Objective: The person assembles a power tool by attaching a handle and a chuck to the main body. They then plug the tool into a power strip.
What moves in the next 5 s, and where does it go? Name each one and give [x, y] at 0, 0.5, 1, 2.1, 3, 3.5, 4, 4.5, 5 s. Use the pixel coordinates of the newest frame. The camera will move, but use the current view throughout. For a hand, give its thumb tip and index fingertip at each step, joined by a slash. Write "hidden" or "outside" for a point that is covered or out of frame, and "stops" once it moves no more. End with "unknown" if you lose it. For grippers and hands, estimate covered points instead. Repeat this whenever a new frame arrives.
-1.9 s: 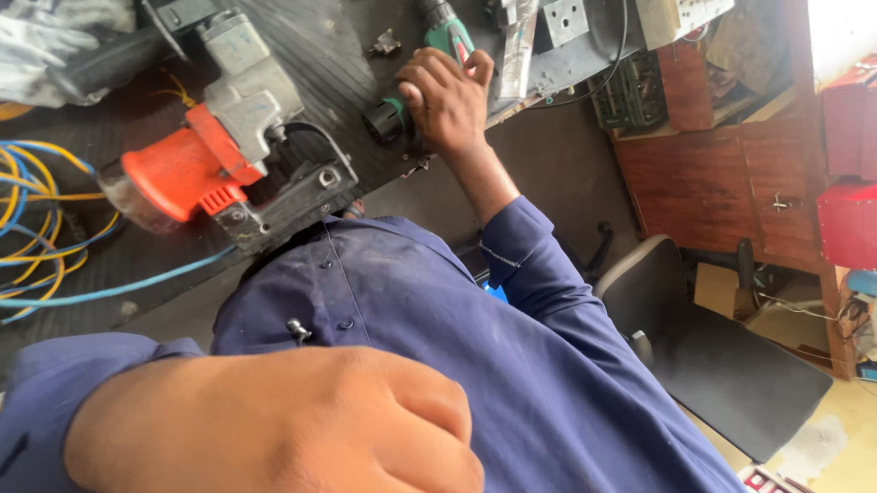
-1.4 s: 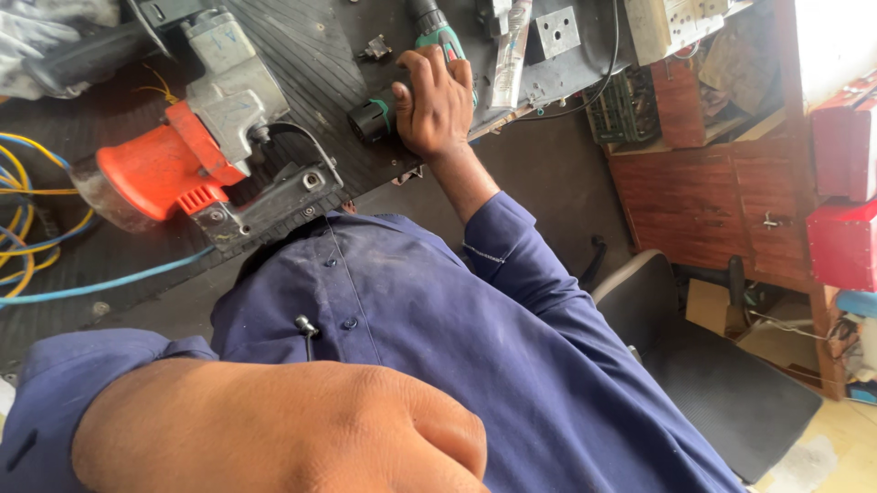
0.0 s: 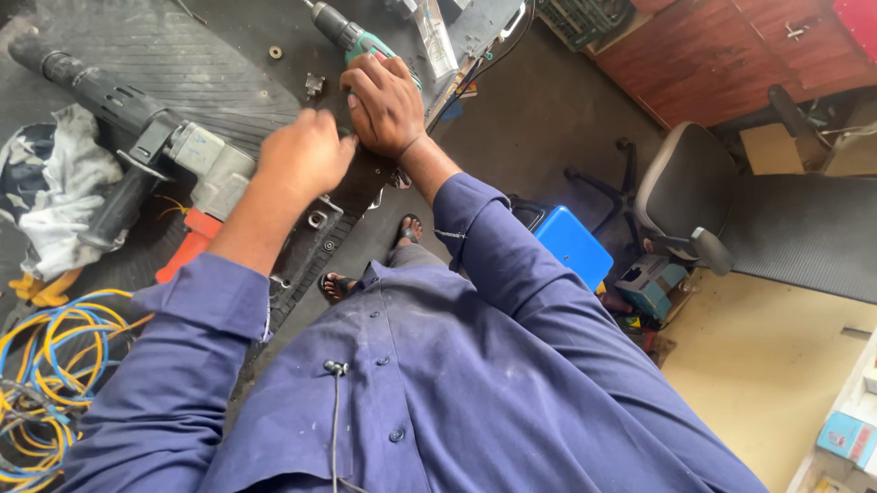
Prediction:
green cordless drill: [362, 52] [364, 43] [351, 61] [498, 130] [567, 202] hidden hidden hidden hidden
black drill battery pack: [357, 131] [382, 105] [392, 136] [521, 123] [597, 189] [404, 216] [408, 258] [533, 255] [559, 257]
left hand: [359, 133]/[329, 115] [379, 127]/[380, 72] [384, 120]/[379, 140] [517, 149]/[526, 122] [598, 227]/[596, 216] [439, 247]/[391, 216] [427, 278]/[391, 260] [452, 195]/[440, 191] [443, 135]/[424, 144]
right hand: [350, 99]/[346, 83] [398, 85]/[367, 58] [407, 124]/[383, 100] [528, 141]/[491, 106] [608, 211]/[553, 203] unknown

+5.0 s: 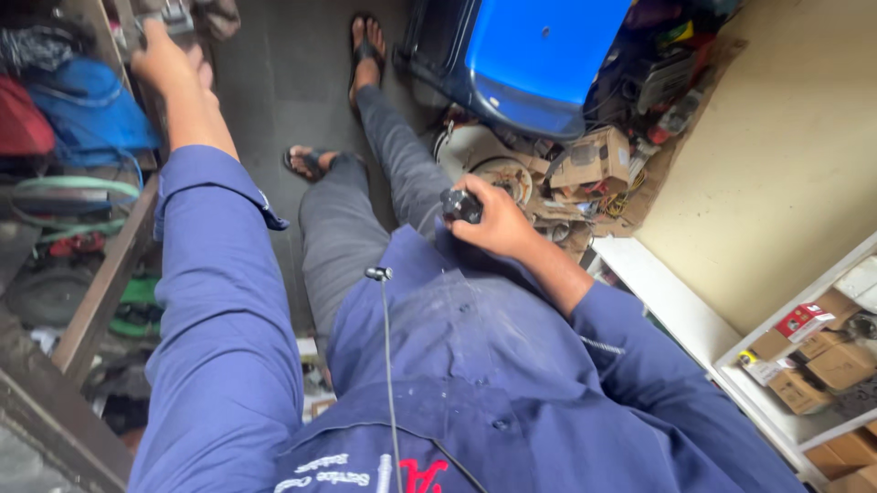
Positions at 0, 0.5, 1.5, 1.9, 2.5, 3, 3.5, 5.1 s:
black drill battery pack: [462, 205] [390, 210] hidden hidden hidden hidden hidden hidden
black charger adapter with cable: [167, 21] [151, 193] hidden hidden hidden hidden hidden hidden
left hand: outside [136, 211]/[79, 166] [118, 122]/[126, 118] [10, 69]/[108, 50] unknown
right hand: [430, 216]/[433, 188] [373, 248]/[344, 201] unknown

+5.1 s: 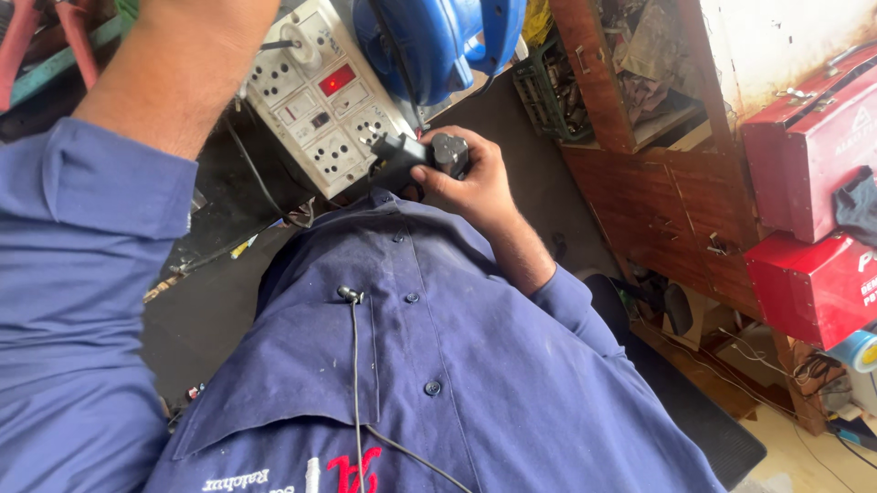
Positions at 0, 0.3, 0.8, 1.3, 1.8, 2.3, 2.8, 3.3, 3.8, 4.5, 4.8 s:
black drill battery pack: [449, 153] [446, 148] [412, 160] [442, 151] [380, 122] [350, 142] [417, 236] [422, 254] [418, 242] [461, 219] [548, 205]
black charger adapter with cable: [397, 159] [395, 145] [371, 164] [404, 149] [364, 123] [343, 139] [370, 145] stops
black power cord with white plug: [303, 45] [294, 41] [279, 34] hidden hidden hidden hidden hidden hidden hidden hidden
right hand: [417, 174]/[425, 149] [409, 162]/[421, 140] [389, 174]/[399, 143] [417, 162]/[432, 135] [375, 140]/[384, 107] [365, 151]/[360, 112] [426, 246]/[420, 201] [440, 258]/[421, 215] [418, 260]/[427, 217] [456, 240]/[476, 215] [513, 223]/[579, 208]

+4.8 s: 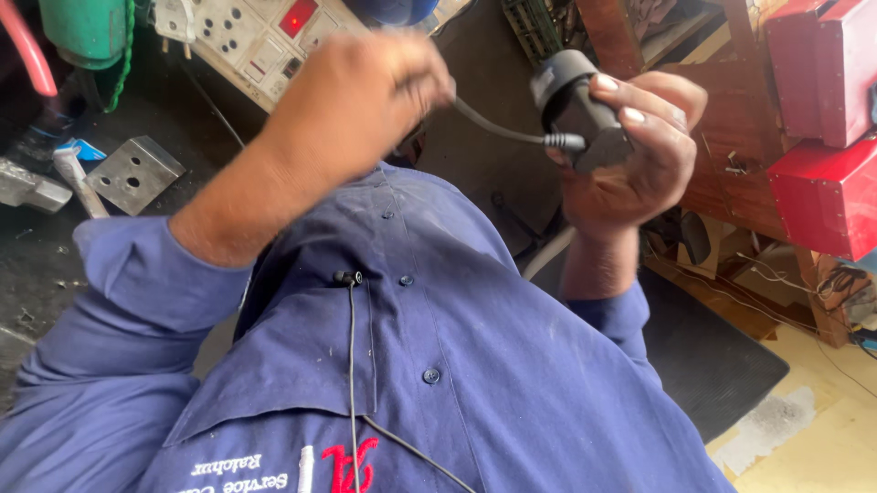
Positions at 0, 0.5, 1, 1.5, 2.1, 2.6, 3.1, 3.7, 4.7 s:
black drill battery pack: [581, 110] [435, 41] [422, 23] [406, 0] hidden hidden hidden hidden hidden
left hand: [445, 97]/[438, 90] [285, 21]/[300, 14] [264, 42]/[281, 7] [245, 76]/[273, 40] [298, 152]/[316, 145] [321, 194]/[341, 188] [366, 254]/[383, 248] [344, 216]/[355, 194] [425, 282]/[418, 265]
right hand: [536, 144]/[617, 111] [431, 67]/[451, 21] [422, 51]/[442, 7] [476, 53]/[478, 32] [461, 144]/[467, 123] [433, 199]/[434, 182] [423, 291]/[426, 288] [442, 377]/[475, 371] [441, 247]/[435, 230]

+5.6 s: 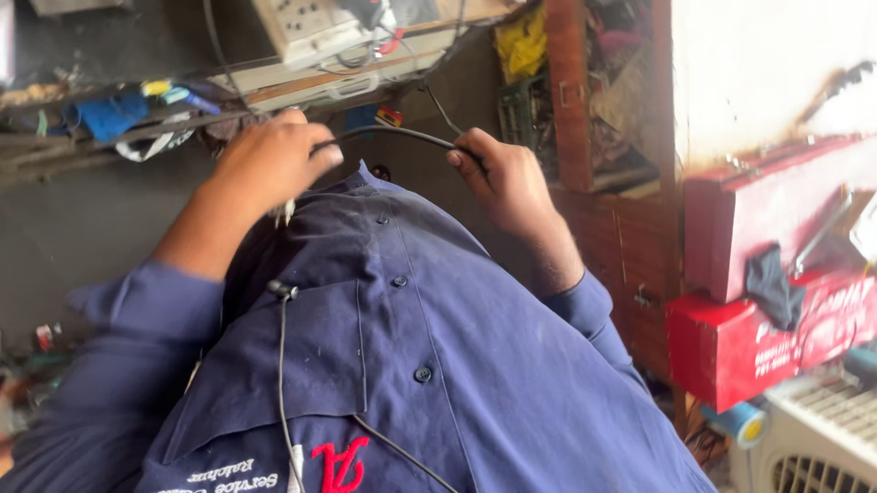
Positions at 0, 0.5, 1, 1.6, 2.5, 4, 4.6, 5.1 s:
black power cord with white plug: [288, 203] [331, 93] [351, 68] [305, 126] [32, 169] hidden hidden hidden
left hand: [339, 161]/[326, 141] [329, 102]/[338, 87] [342, 101]/[343, 75] [287, 144]/[289, 136] [61, 240]/[14, 166] unknown
right hand: [450, 161]/[459, 157] [452, 185]/[447, 174] [450, 162]/[450, 151] [372, 80]/[380, 86] outside outside unknown

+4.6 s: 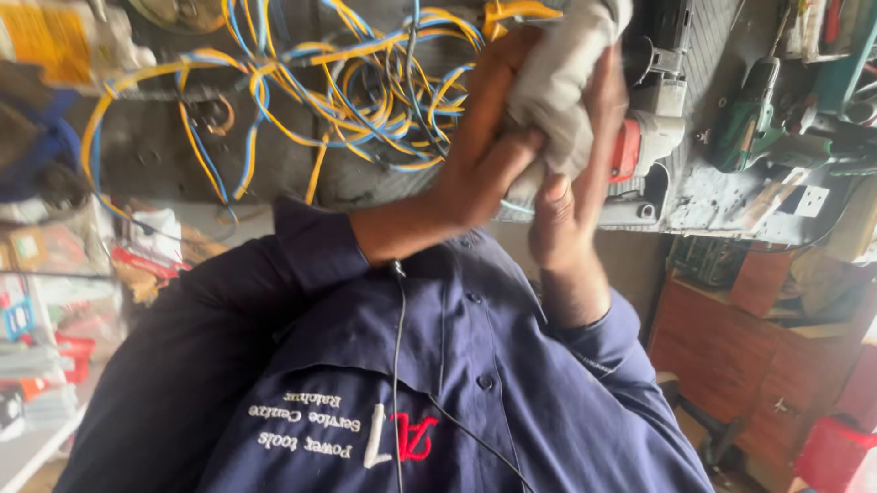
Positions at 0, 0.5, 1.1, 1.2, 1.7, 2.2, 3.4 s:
white cloth rag: [565, 85] [574, 169] [479, 83] [539, 138] [589, 139] [547, 169] [481, 105]
left hand: [525, 130]/[525, 44] [593, 175]/[581, 165] [464, 111]/[475, 91] [487, 208]/[504, 120] [470, 218]/[518, 176] [472, 232]/[498, 205] [478, 118]/[438, 42]
right hand: [559, 188]/[601, 76] [684, 186]/[670, 73] [494, 220]/[566, 164] [498, 183]/[532, 123] [633, 92]/[556, 75] [561, 162]/[521, 139] [597, 220]/[668, 212]

